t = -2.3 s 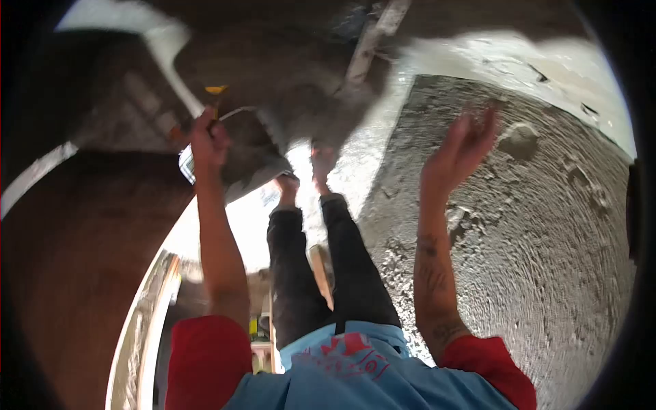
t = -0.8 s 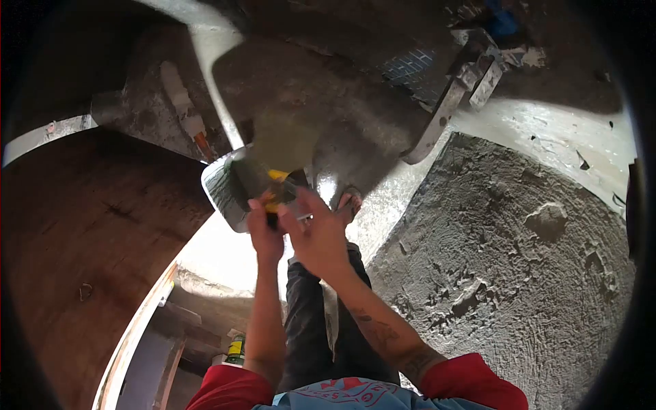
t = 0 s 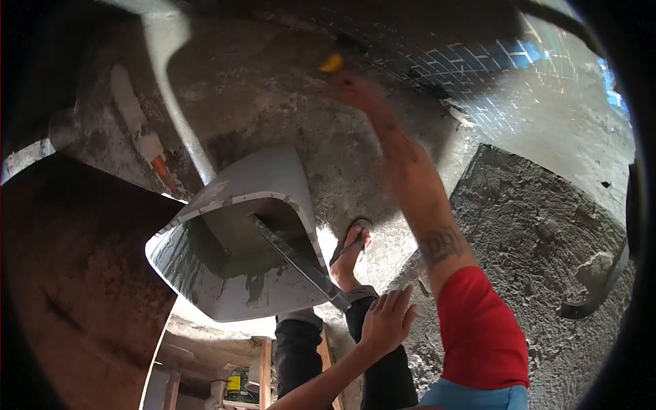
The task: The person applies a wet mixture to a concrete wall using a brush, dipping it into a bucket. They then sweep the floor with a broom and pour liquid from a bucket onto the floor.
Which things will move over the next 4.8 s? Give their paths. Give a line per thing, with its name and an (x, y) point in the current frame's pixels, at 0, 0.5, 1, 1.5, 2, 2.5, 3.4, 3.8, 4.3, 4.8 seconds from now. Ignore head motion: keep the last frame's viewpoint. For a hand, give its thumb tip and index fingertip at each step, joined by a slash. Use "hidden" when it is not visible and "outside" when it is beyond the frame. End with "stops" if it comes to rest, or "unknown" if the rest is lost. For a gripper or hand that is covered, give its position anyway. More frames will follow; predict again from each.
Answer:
yellow-handled paint brush: (331, 64) (343, 75) (402, 100) (476, 149) (390, 95) (388, 126) (434, 129) (460, 181) (316, 110) (414, 167)
left hand: (415, 305)/(411, 286) (414, 292)/(408, 278) (414, 290)/(408, 279) (409, 296)/(405, 281) (405, 293)/(399, 281) (406, 287)/(399, 277) (419, 288)/(413, 278) (424, 293)/(420, 282) (394, 282)/(382, 258) (393, 289)/(386, 272)
right hand: (342, 76)/(339, 79) (349, 89)/(356, 91) (413, 111)/(410, 115) (478, 156)/(481, 160) (393, 105)/(397, 106) (399, 132)/(400, 142) (446, 135)/(444, 142) (461, 192)/(461, 194) (327, 121)/(335, 124) (414, 166)/(419, 172)

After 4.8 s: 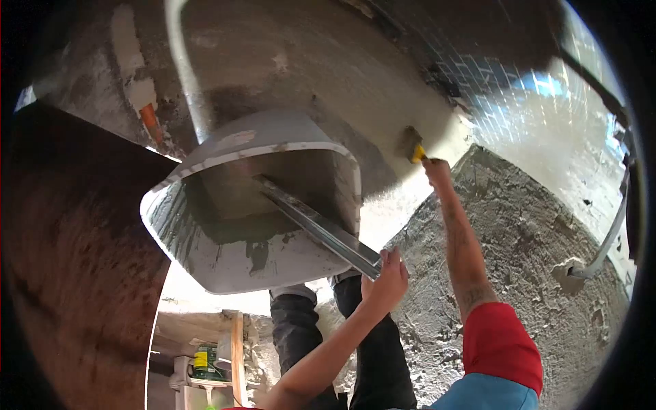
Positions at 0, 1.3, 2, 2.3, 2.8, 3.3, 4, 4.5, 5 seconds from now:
yellow-handled paint brush: (417, 153) (411, 158) (421, 123) (418, 149) (479, 203) (417, 186) (267, 158) (270, 385) outside
square white plastic bucket: (256, 205) (256, 205) (256, 205) (256, 205) (256, 205) (270, 195) (264, 238) (266, 352) (237, 408)
metal stirring bar: (321, 228) (321, 228) (321, 228) (321, 228) (321, 228) (321, 228) (325, 240) (325, 348) outside
left hand: (398, 264)/(393, 247) (374, 330)/(371, 314) (251, 387)/(260, 379) (250, 396)/(269, 391) (208, 359)/(216, 343) (203, 290)/(205, 279) (255, 295)/(252, 290) (268, 370)/(262, 364) outside
right hand: (419, 152)/(421, 159) (417, 169)/(413, 172) (389, 127)/(386, 142) (388, 139)/(387, 164) (410, 163)/(415, 197) (338, 105)/(347, 139) (283, 188)/(268, 184) (310, 378)/(273, 332) outside

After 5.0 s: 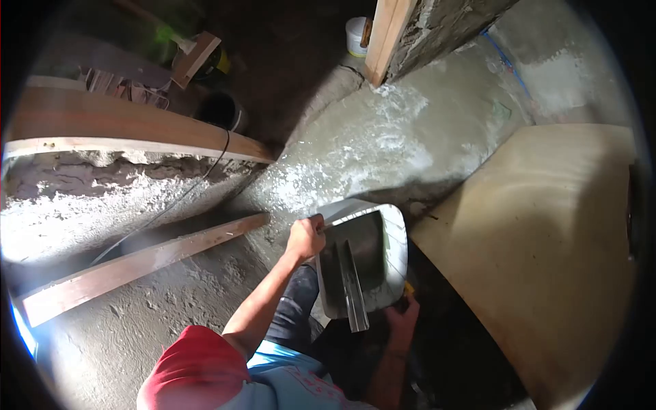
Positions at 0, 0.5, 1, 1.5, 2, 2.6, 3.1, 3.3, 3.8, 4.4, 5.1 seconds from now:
yellow-handled paint brush: (409, 289) (443, 210) (414, 102) (337, 24) (326, 12) outside (335, 37) (349, 63) (318, 0) (301, 7) (288, 12)
square white plastic bucket: (362, 258) (369, 192) (355, 102) (290, 39) (291, 33) stops
metal stirring bar: (352, 288) (373, 232) (354, 130) (289, 46) (300, 38) (295, 18) (268, 21) (257, 14) outside (264, 2) (264, 2)
left hand: (319, 229)/(320, 225) (304, 149)/(306, 145) (301, 71)/(301, 71) (249, 10)/(250, 11) (250, 18)/(252, 18) (283, 2)/(277, 5) (269, 16)/(266, 14) (252, 4)/(247, 6) outside (313, 61)/(310, 62) (316, 81)/(311, 83)
right hand: (388, 304)/(407, 290) (429, 228)/(432, 215) (411, 105)/(400, 105) (338, 26)/(329, 26) (323, 10)/(320, 13) (325, 5)/(321, 7) (335, 45)/(338, 46) (359, 70)/(362, 69) outside (292, 24)/(293, 25) (298, 10)/(300, 15)

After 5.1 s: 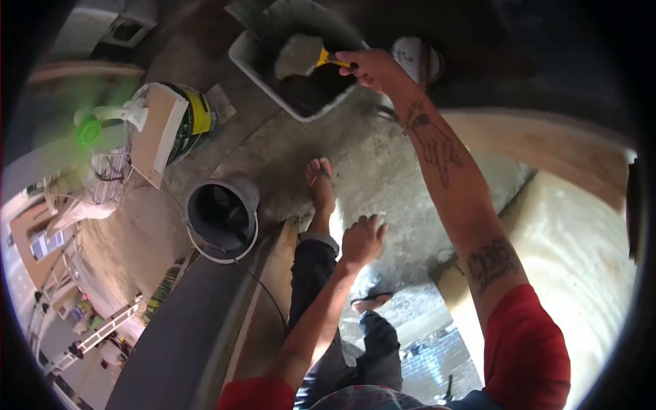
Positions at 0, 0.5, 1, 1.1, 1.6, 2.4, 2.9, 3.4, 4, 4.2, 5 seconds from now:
yellow-handled paint brush: (318, 57) (457, 230) (423, 325) (419, 330) (454, 291) (461, 296) (445, 291) (457, 288) (362, 342) (416, 318) (372, 356)
left hand: (384, 222)/(373, 217) (381, 260)/(377, 256) (410, 335)/(406, 329) (411, 355)/(410, 349) (399, 361)/(406, 351) (408, 358)/(412, 348) (410, 356)/(413, 348) (403, 358)/(407, 350) (396, 362)/(396, 353) stops
right hand: (340, 55)/(343, 65) (460, 245)/(454, 239) (421, 332)/(417, 329) (417, 335)/(412, 333) (452, 293)/(448, 293) (460, 294)/(459, 292) (443, 289)/(443, 289) (455, 293)/(453, 291) (362, 344)/(357, 343) (413, 317)/(412, 317) (370, 357)/(366, 356)

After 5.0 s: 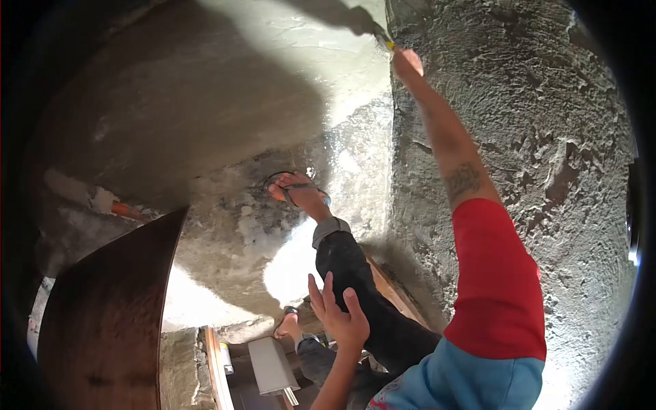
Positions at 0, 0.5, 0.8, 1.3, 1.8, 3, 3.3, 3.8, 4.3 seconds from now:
yellow-handled paint brush: (387, 43) (330, 114) (179, 171) (310, 127) (182, 180) (382, 109) (430, 85) (251, 340) outside
left hand: (349, 288)/(330, 274) (348, 291)/(329, 278) (345, 294)/(325, 281) (334, 296)/(311, 284) (331, 296)/(306, 283) (305, 352)/(290, 345) (290, 401)/(293, 395) (324, 405)/(328, 397) outside
right hand: (396, 54)/(398, 59) (325, 132)/(328, 134) (214, 169)/(217, 161) (309, 136)/(314, 133) (182, 174)/(191, 170) (390, 122)/(382, 122) (438, 116)/(416, 99) (273, 329)/(289, 309) outside

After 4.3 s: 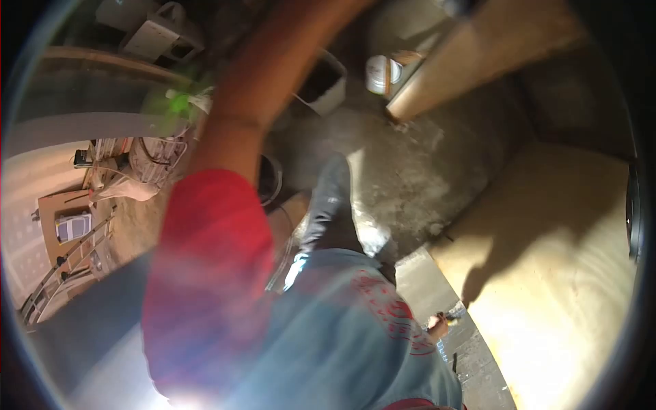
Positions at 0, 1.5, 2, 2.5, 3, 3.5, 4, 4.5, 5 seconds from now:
yellow-handled paint brush: (453, 317) (429, 248) (409, 191) (376, 91) (310, 76) (313, 81) (305, 67) (426, 197) (406, 242)
right hand: (446, 316)/(443, 321) (420, 250)/(415, 236) (397, 191)/(392, 176) (363, 119)/(351, 122) (301, 140)/(308, 158) (297, 139)/(307, 156) (304, 145)/(309, 161) (411, 200)/(406, 193) (402, 238)/(399, 240)

